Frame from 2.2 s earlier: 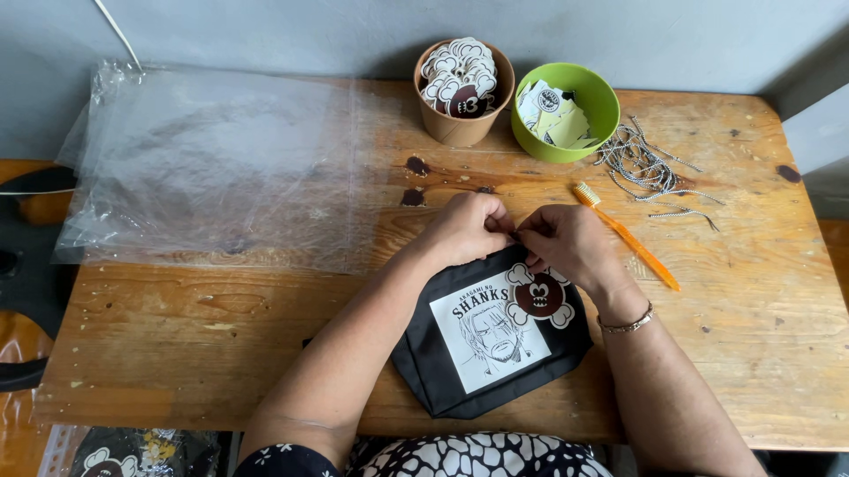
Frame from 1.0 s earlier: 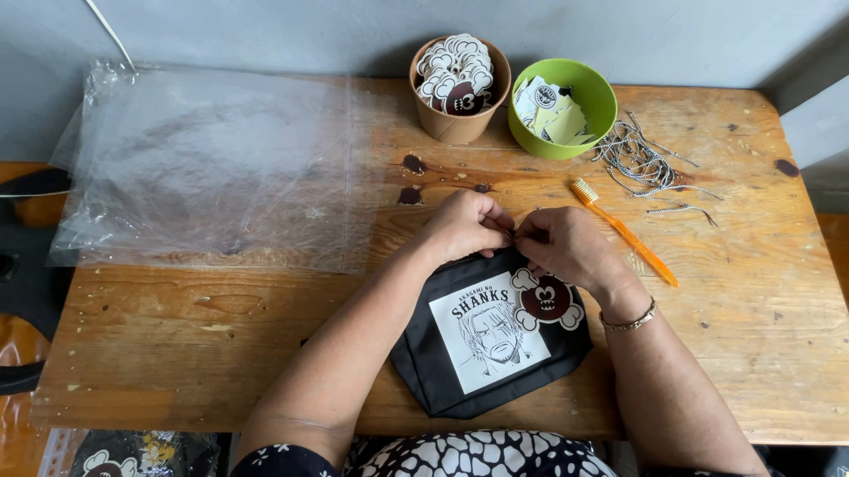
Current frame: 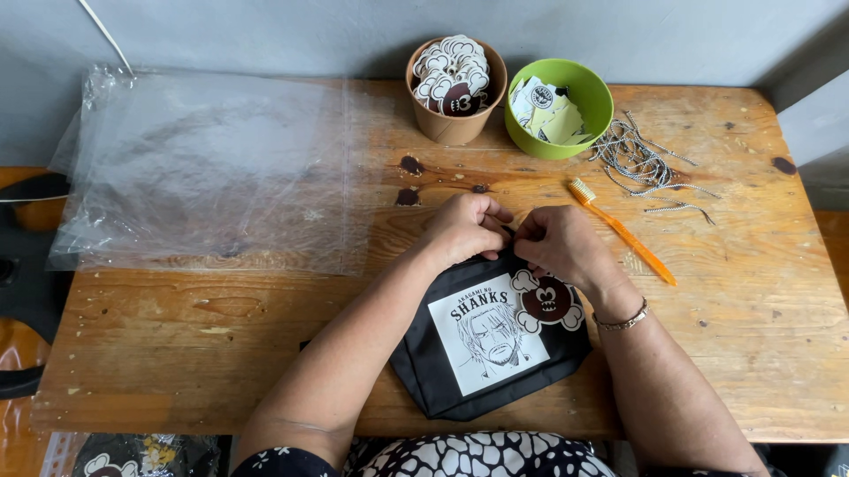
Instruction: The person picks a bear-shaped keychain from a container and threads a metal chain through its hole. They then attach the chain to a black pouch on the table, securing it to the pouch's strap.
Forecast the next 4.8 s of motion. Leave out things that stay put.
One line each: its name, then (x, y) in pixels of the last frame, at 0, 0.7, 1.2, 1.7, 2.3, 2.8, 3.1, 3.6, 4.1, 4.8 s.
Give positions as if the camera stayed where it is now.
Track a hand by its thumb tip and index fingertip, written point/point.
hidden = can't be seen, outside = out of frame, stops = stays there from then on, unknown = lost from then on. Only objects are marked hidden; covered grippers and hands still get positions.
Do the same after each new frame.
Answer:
right hand: (515, 249)/(519, 247) (519, 247)/(519, 252) (517, 244)/(517, 248) (527, 246)/(520, 248) (541, 253)/(534, 251) (528, 237)/(524, 232) (521, 239)/(517, 231) (514, 241)/(512, 236) stops

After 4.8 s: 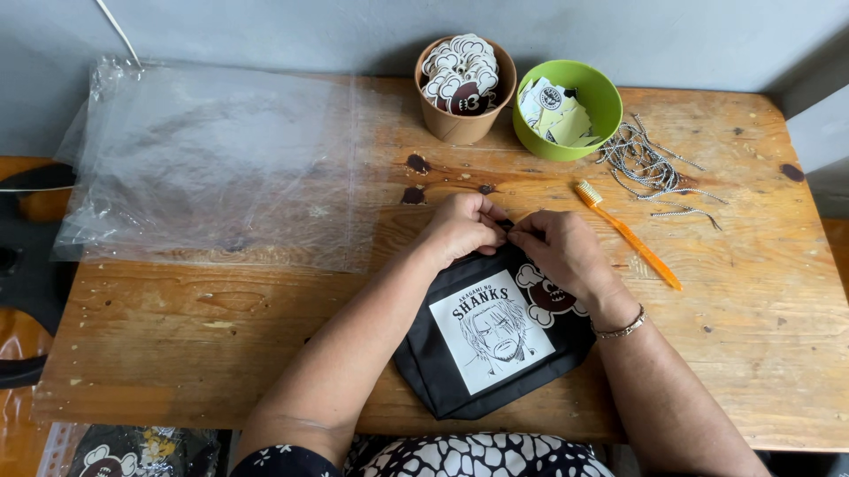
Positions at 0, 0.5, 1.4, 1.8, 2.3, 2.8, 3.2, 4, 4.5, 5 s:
left hand: (508, 243)/(505, 219) (504, 243)/(502, 218) (500, 237)/(498, 213) (495, 236)/(496, 214) (505, 238)/(504, 230) (502, 240)/(503, 241) (506, 242)/(504, 242) (508, 245)/(493, 246) (507, 243)/(504, 235) (495, 238)/(501, 230)
right hand: (517, 236)/(512, 235) (515, 245)/(510, 239) (513, 245)/(509, 236) (510, 246)/(508, 236) (517, 241)/(513, 233) (519, 239)/(514, 234) (514, 241)/(513, 236) (515, 259)/(512, 245) (518, 257)/(510, 242) (510, 253)/(505, 240)

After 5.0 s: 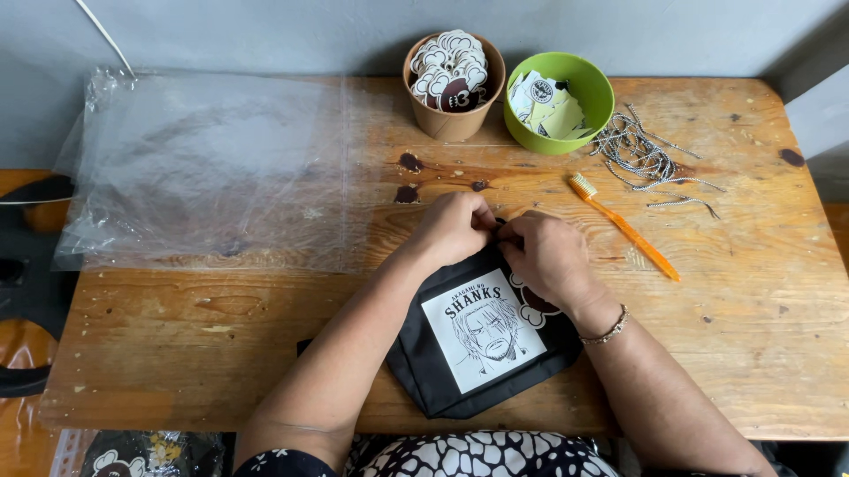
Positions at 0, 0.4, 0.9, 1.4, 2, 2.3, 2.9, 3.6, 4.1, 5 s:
left hand: (489, 234)/(495, 226) (490, 237)/(496, 231) (501, 234)/(497, 222) (498, 232)/(496, 229) (500, 235)/(493, 233) (500, 235)/(493, 233) (494, 235)/(491, 234) (508, 237)/(500, 232) (500, 231)/(499, 232) (500, 234)/(504, 220)
right hand: (505, 249)/(499, 236) (504, 242)/(502, 235) (511, 233)/(510, 227) (512, 231)/(509, 228) (512, 230)/(511, 228) (512, 231)/(511, 229) (514, 233)/(513, 232) (514, 226)/(513, 227) (510, 236)/(507, 232) (507, 239)/(505, 228)

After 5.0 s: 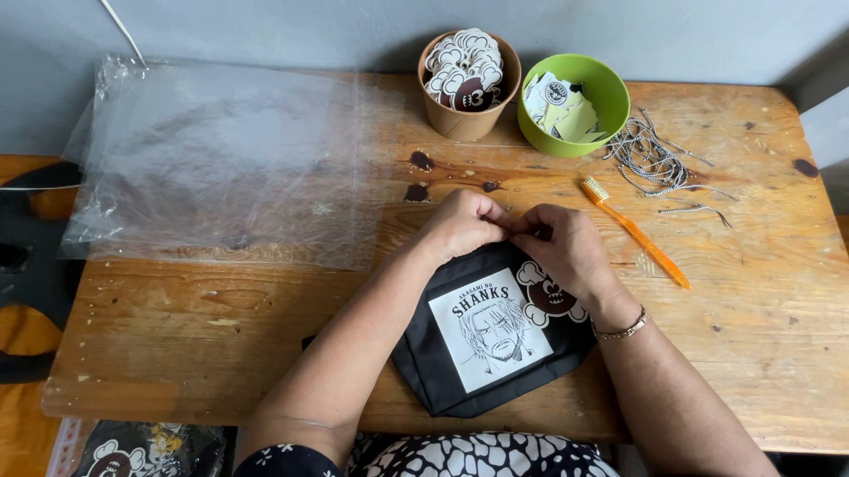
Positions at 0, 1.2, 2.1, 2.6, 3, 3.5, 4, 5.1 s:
brown and white bear-like skull keychain: (552, 291) (548, 288) (535, 276) (539, 273) (539, 274) (543, 273) (547, 275) (543, 267)
left hand: (510, 235)/(515, 221) (516, 234)/(532, 228) (520, 233)/(516, 223) (508, 224)/(508, 207) (506, 226)/(518, 201) (507, 223)/(516, 204) (516, 222)/(522, 209) (506, 233)/(523, 226)
right hand: (518, 240)/(516, 229) (536, 253)/(536, 243) (526, 228)/(522, 217) (518, 229)/(514, 222) (517, 227)/(511, 228) (524, 226)/(519, 226) (520, 232)/(520, 232) (521, 242)/(522, 232)

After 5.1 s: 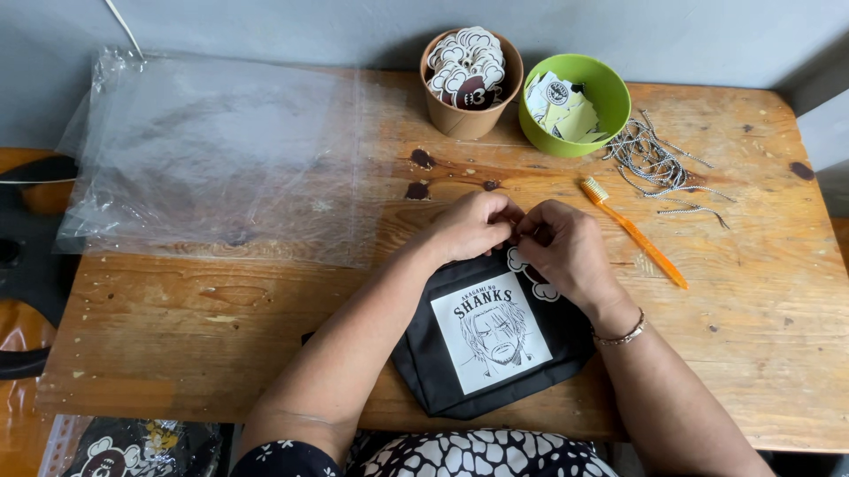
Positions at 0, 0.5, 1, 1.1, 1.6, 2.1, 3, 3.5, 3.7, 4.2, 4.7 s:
left hand: (506, 232)/(523, 225) (513, 222)/(515, 236) (518, 214)/(513, 219) (515, 215)/(510, 220) (516, 226)/(517, 227) (518, 227)/(518, 222) (521, 230)/(524, 223) (519, 234)/(522, 226) (522, 233)/(520, 228) (526, 236)/(524, 235) (525, 241)/(523, 224)

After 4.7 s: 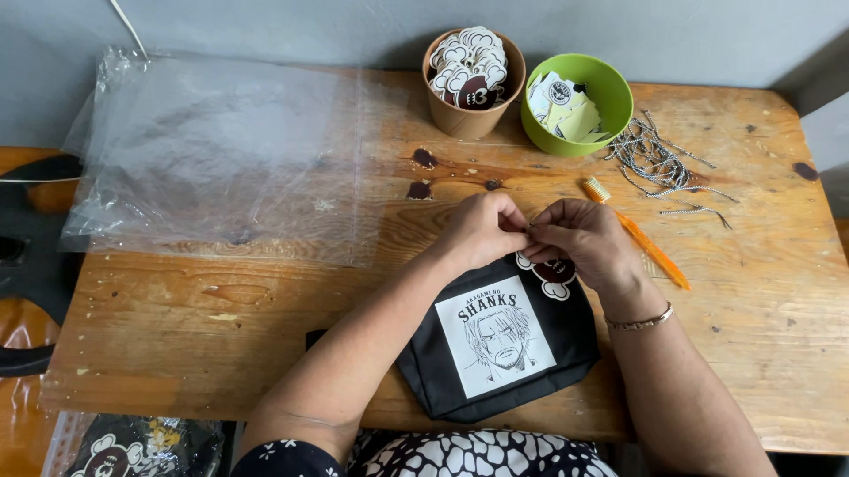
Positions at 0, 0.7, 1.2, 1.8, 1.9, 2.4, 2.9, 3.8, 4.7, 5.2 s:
brown and white bear-like skull keychain: (553, 265) (549, 248) (544, 242) (542, 238) (541, 238) (541, 234) (542, 234) (539, 233) (545, 235) (553, 236)
left hand: (527, 240)/(524, 224) (523, 243)/(523, 219) (516, 226)/(524, 222) (520, 222)/(517, 226) (520, 223)/(516, 225) (519, 223)/(518, 227) (518, 225)/(518, 226) (510, 224)/(513, 223) (509, 226)/(508, 236) (541, 231)/(516, 223)
right hand: (529, 231)/(534, 227) (530, 238)/(528, 226) (526, 227)/(522, 216) (528, 224)/(524, 215) (529, 223)/(524, 214) (526, 227)/(525, 217) (527, 226)/(527, 215) (535, 233)/(532, 225) (544, 271)/(544, 268) (555, 239)/(554, 210)

